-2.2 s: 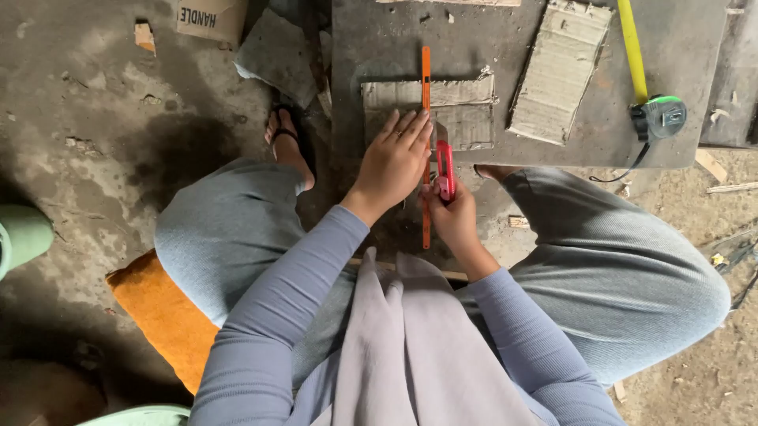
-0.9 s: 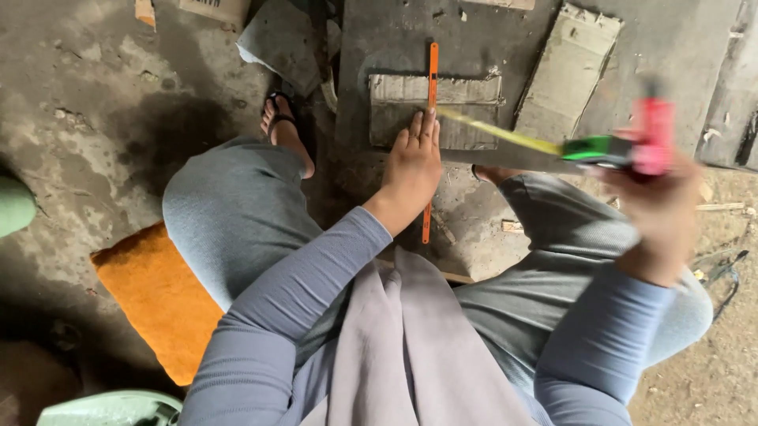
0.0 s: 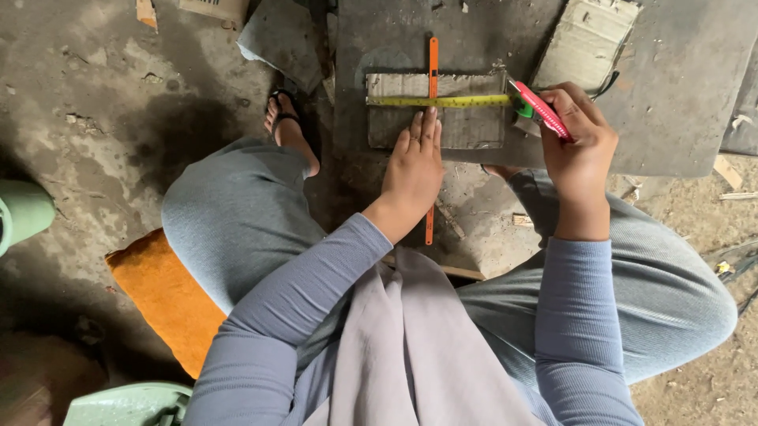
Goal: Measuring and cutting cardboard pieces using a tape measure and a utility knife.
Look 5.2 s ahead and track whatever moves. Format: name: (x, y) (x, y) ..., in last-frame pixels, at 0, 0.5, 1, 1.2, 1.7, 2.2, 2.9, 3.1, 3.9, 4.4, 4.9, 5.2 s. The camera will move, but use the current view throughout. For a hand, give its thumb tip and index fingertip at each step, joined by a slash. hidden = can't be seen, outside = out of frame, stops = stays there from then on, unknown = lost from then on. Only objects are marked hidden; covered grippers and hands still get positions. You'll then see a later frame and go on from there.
red utility knife: (541, 110) (543, 109) (542, 109) (543, 107) (545, 107) (544, 109) (565, 112) (736, 106) (695, 103) (500, 99) (464, 115) (450, 109)
green and black tape measure: (528, 109) (531, 109) (529, 109) (528, 106) (528, 105) (528, 106) (538, 105) (679, 90) (634, 122) stops
left hand: (445, 170)/(438, 123) (442, 165)/(438, 122) (437, 166)/(439, 121) (414, 169)/(438, 124) (428, 187)/(444, 128) (428, 190)/(446, 129) (432, 192)/(446, 130) (432, 190)/(446, 129) (438, 180)/(444, 128) (446, 179)/(446, 128) (446, 175)/(442, 126) (433, 155)/(440, 126)
right hand: (540, 108)/(539, 95) (546, 101)/(543, 99) (554, 102)/(544, 105) (553, 104)/(543, 105) (550, 101)/(543, 104) (552, 104)/(540, 109) (556, 110)/(560, 98) (672, 112)/(712, 94) (667, 117)/(666, 129) (484, 130)/(478, 130) (464, 147)/(475, 113) (445, 153)/(457, 110)

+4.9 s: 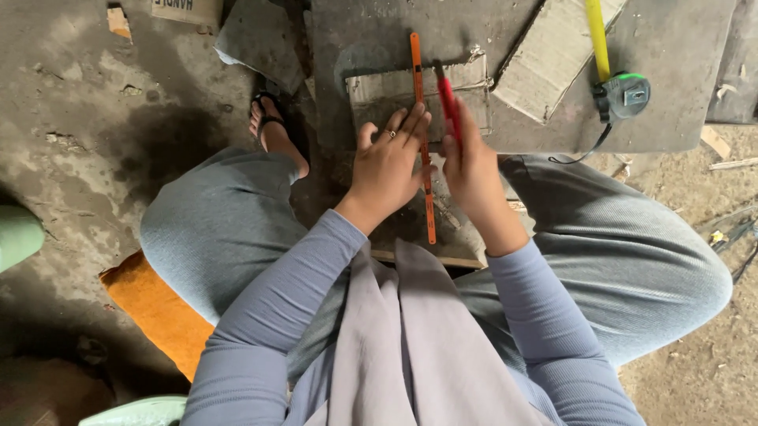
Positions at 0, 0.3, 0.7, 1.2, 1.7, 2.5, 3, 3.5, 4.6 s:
red utility knife: (448, 104) (432, 99) (425, 99) (424, 98) (428, 116) (443, 181) (427, 72) (420, 70) (422, 115)
orange hacksaw blade: (423, 138) (422, 139) (420, 137) (421, 138) (422, 142) (423, 145) (423, 126) (422, 120) (424, 127)
left hand: (435, 167)/(427, 117) (419, 147)/(424, 117) (412, 151)/(424, 115) (407, 148)/(423, 118) (412, 144)/(426, 115) (412, 145)/(426, 120) (423, 128)/(422, 98) (417, 120)/(417, 89) (425, 126)/(423, 99)
right hand: (449, 136)/(458, 101) (431, 144)/(439, 99) (432, 157)/(437, 106) (428, 145)/(433, 104) (443, 163)/(439, 124) (453, 220)/(447, 182) (440, 105)/(432, 69) (436, 98)/(429, 71) (433, 166)/(429, 121)

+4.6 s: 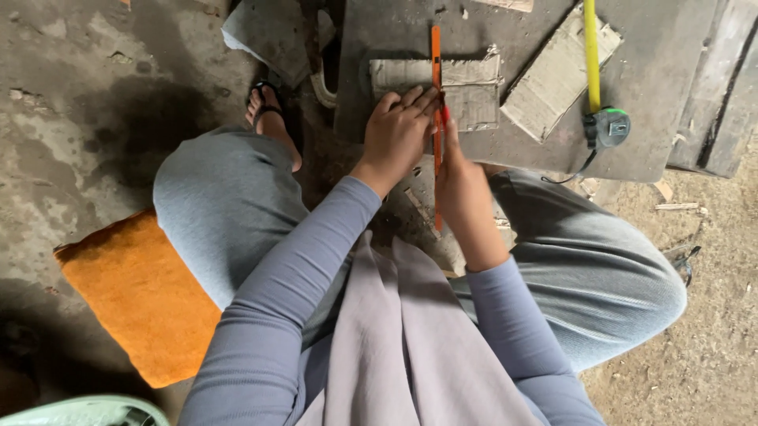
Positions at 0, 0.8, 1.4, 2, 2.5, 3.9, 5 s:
red utility knife: (445, 114) (450, 119) (449, 138) (450, 154) (499, 69) (499, 20) (489, 66)
creased cardboard piece: (435, 95) (435, 95) (435, 95) (435, 95) (435, 95) (440, 92) (403, 100)
left hand: (439, 127)/(440, 102) (433, 119)/(439, 99) (431, 121)/(440, 106) (435, 123)/(440, 106) (441, 136)/(440, 101) (439, 104)/(442, 103) (445, 127)/(434, 48)
right hand: (448, 163)/(451, 119) (453, 169)/(461, 125) (447, 185)/(459, 145) (454, 205)/(460, 162) (476, 97)/(499, 95) (479, 62)/(493, 51) (482, 85)/(487, 72)

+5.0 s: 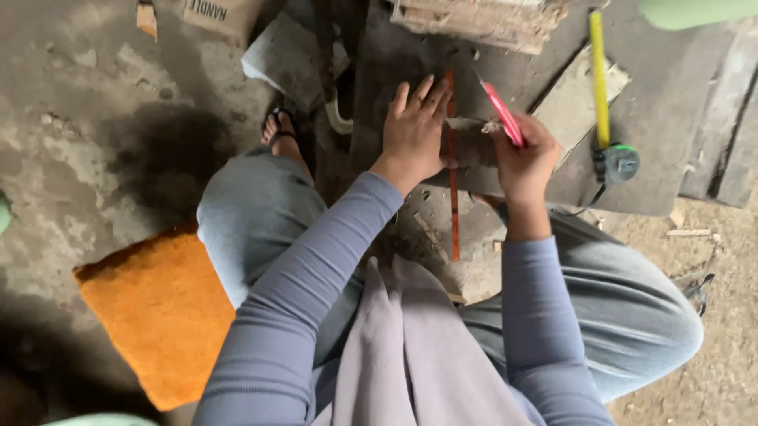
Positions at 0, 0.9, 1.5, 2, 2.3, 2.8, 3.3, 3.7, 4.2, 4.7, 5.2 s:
red utility knife: (501, 111) (640, 160) (437, 85) (519, 107) outside (728, 73) (556, 98) (514, 90) (524, 128) (491, 158) (633, 136)
orange hacksaw blade: (452, 166) (458, 168) (332, 160) (409, 159) (496, 175) (550, 162) (557, 209) (536, 261) (544, 307) (509, 281) (548, 220)
creased cardboard piece: (417, 140) (421, 138) (418, 136) (476, 134) outside outside outside outside hidden hidden hidden
small cardboard offcut: (476, 144) (560, 180) hidden hidden hidden hidden hidden hidden hidden hidden hidden
rectangular cardboard piece: (577, 101) (577, 101) (577, 101) (577, 101) (577, 101) (577, 101) (565, 110) (563, 94) (570, 112) (524, 136) (552, 144)
left hand: (457, 164)/(447, 90) (466, 217)/(491, 218) (351, 198)/(375, 181) (421, 220)/(442, 217) (509, 218)/(526, 235) (550, 210)/(577, 223) (544, 235)/(575, 259) (534, 294)/(553, 289) (542, 338)/(562, 334) (510, 307)/(531, 305) (525, 265)/(533, 261)
right hand: (494, 128)/(499, 117) (603, 174)/(605, 180) (436, 115)/(445, 89) (513, 141)/(520, 110) outside (672, 136)/(683, 107) (547, 123)/(558, 125) (534, 111)/(546, 109) (557, 140)/(557, 141) (536, 150)/(528, 140) (631, 177)/(632, 159)

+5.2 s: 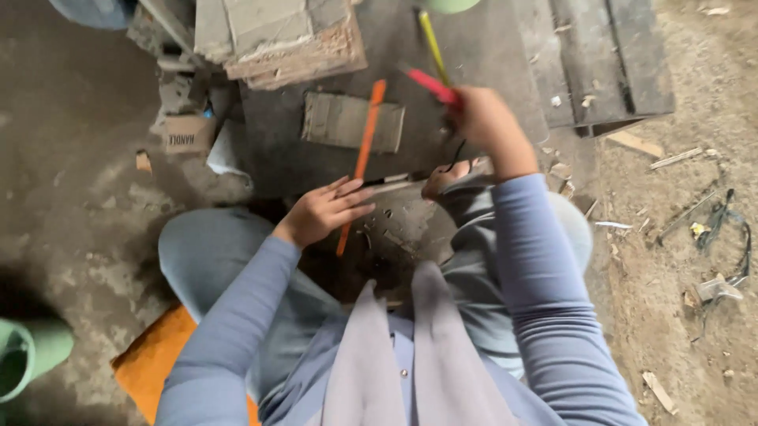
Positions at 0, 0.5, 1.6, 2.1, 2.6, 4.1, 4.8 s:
red utility knife: (434, 88) (464, 100) (423, 129) (426, 129) (426, 129) (405, 140) (397, 142)
green and black tape measure: (457, 118) (463, 123) (450, 139) (451, 139) (447, 138) (495, 96) (495, 96)
orange hacksaw blade: (360, 168) (339, 149) (362, 158) (361, 157) (363, 160) (374, 171) (372, 173)
rectangular cardboard piece: (353, 123) (353, 123) (353, 123) (353, 123) (353, 123) (377, 137) (378, 138)
left hand: (361, 209)/(372, 206) (343, 185)/(354, 175) (367, 194)/(372, 192) (367, 191)/(373, 192) (369, 196)/(372, 198) (375, 206)/(382, 209) (376, 212)/(380, 210)
right hand: (452, 117)/(449, 105) (449, 134)/(479, 107) (436, 144)/(426, 118) (440, 142)/(429, 119) (441, 142)/(428, 119) (412, 156)/(408, 129) (406, 161)/(400, 130)

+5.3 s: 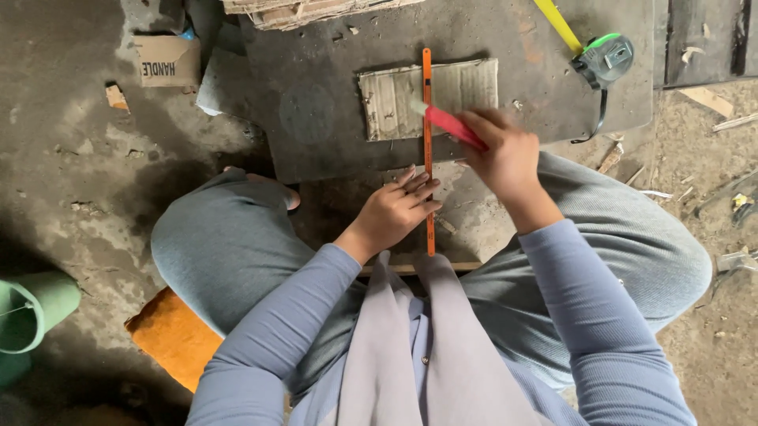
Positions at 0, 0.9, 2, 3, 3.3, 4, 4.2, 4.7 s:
red utility knife: (450, 124) (463, 140) (449, 98) (434, 116) (437, 149) (431, 88) (431, 88) (436, 147)
left hand: (435, 203)/(437, 202) (414, 148)/(426, 142) (426, 133)/(425, 88) (422, 123)/(424, 87) (421, 128)/(425, 88) (428, 127)/(425, 86) (423, 125)/(425, 83) (422, 129)/(425, 88)
right hand: (465, 144)/(460, 114) (436, 170)/(454, 175) (454, 135)/(468, 97) (446, 169)/(443, 118) (445, 204)/(448, 160) (434, 133)/(440, 87) (439, 136)/(442, 93) (448, 194)/(445, 152)

